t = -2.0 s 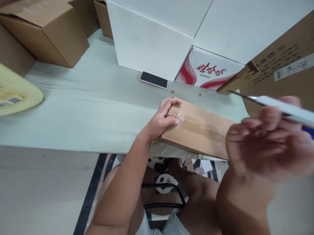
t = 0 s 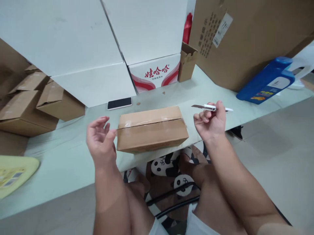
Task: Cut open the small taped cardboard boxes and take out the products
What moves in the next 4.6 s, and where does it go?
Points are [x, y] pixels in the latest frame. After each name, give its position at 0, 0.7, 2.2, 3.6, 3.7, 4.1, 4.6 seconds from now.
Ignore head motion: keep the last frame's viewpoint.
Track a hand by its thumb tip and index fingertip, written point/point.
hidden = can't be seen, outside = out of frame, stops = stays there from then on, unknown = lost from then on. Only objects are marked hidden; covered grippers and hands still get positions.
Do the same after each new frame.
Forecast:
cardboard box with green print: [152, 131] [152, 131] hidden [152, 146] [151, 146] [152, 137] [144, 134]
white utility knife: [213, 108] [184, 129] hidden hidden hidden hidden hidden
left hand: [117, 128]/[105, 122] [155, 143]/[156, 141] [87, 147]/[98, 147] [124, 166]/[128, 158] [125, 155]/[130, 152] [129, 147]/[118, 156] [111, 148]/[104, 156]
right hand: [221, 96]/[207, 106] [181, 119]/[170, 130] unknown

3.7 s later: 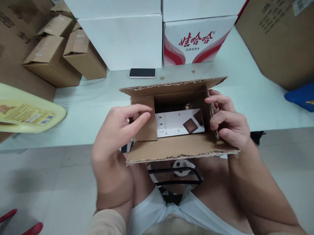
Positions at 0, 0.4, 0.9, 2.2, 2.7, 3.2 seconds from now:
cardboard box with green print: [176, 121] [179, 113] [173, 106] [163, 96] [105, 77] [106, 77]
white Super Meal box: [180, 123] [180, 123] [180, 123] outside [204, 90] [182, 101]
left hand: [156, 121]/[158, 119] [159, 115]/[145, 121] [140, 110]/[132, 116] [129, 103]/[123, 103] [91, 89]/[82, 87] [167, 108]/[164, 99]
right hand: [216, 132]/[211, 133] [226, 117]/[221, 120] [192, 104]/[184, 110] unknown

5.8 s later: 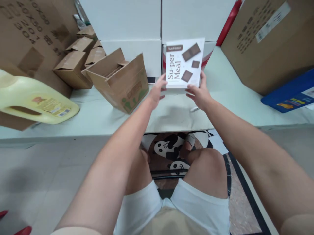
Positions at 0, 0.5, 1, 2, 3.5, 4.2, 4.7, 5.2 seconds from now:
cardboard box with green print: [120, 82] [120, 82] [120, 82] hidden hidden [156, 67] stops
white Super Meal box: [184, 63] [224, 81] [211, 65] hidden hidden hidden hidden hidden
plain taped cardboard box: [96, 56] [96, 56] [96, 56] [96, 56] [96, 56] [96, 56] [93, 70] [96, 70]
left hand: [167, 83]/[169, 75] [176, 105]/[175, 108] [170, 94]/[167, 99] [155, 103]/[147, 108] [171, 111]/[164, 110] [158, 110]/[150, 113] unknown
right hand: [192, 86]/[199, 75] [228, 83]/[235, 79] [202, 76]/[214, 65] unknown

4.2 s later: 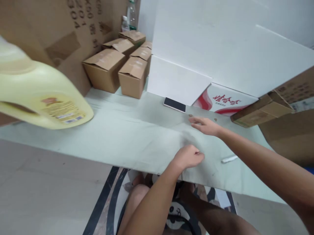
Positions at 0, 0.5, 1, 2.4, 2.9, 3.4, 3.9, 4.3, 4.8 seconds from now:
white utility knife: [229, 159] hidden hidden [239, 164] [255, 166] [268, 178] [300, 207] [285, 200] [270, 190]
plain taped cardboard box: [133, 76] [130, 77] [134, 79] [213, 148] [223, 169] [233, 181] [237, 184] [236, 183] [233, 183]
right hand: [191, 125]/[187, 121] [126, 89]/[127, 77] [130, 89]/[132, 79] [242, 170]/[246, 160] [247, 172]/[252, 161] unknown

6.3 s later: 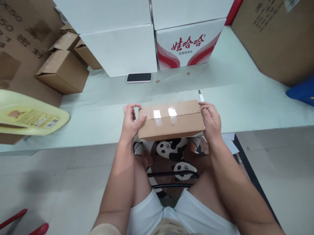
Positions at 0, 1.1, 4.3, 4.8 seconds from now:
plain taped cardboard box: [171, 120] [169, 118] [218, 81] [218, 81]
white and teal lint remover box: hidden [166, 121] [156, 117] [171, 96]
left hand: [147, 114]/[138, 110] [131, 128]/[151, 120] [149, 98]/[146, 105] [164, 114]/[156, 93]
right hand: [203, 109]/[198, 112] [204, 126]/[186, 117] [165, 133]/[170, 111] [170, 112]/[173, 99]

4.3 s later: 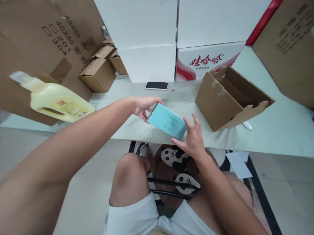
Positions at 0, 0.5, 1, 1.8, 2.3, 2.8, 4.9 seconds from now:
plain taped cardboard box: [232, 98] [232, 98] [232, 98] [232, 98] [232, 98] [225, 97] [236, 59]
white and teal lint remover box: [167, 121] [184, 104] [187, 29] outside [248, 74] [228, 60] hidden
left hand: [164, 104]/[160, 110] [176, 120]/[170, 100] [169, 65]/[164, 39] [168, 119]/[168, 125] [170, 108]/[167, 117] [163, 105]/[160, 115] [160, 103]/[162, 112]
right hand: [174, 137]/[181, 118] [181, 118]/[186, 108] [180, 57]/[187, 43] outside [256, 80]/[266, 80] [267, 83]/[263, 84] [226, 77]/[230, 78]

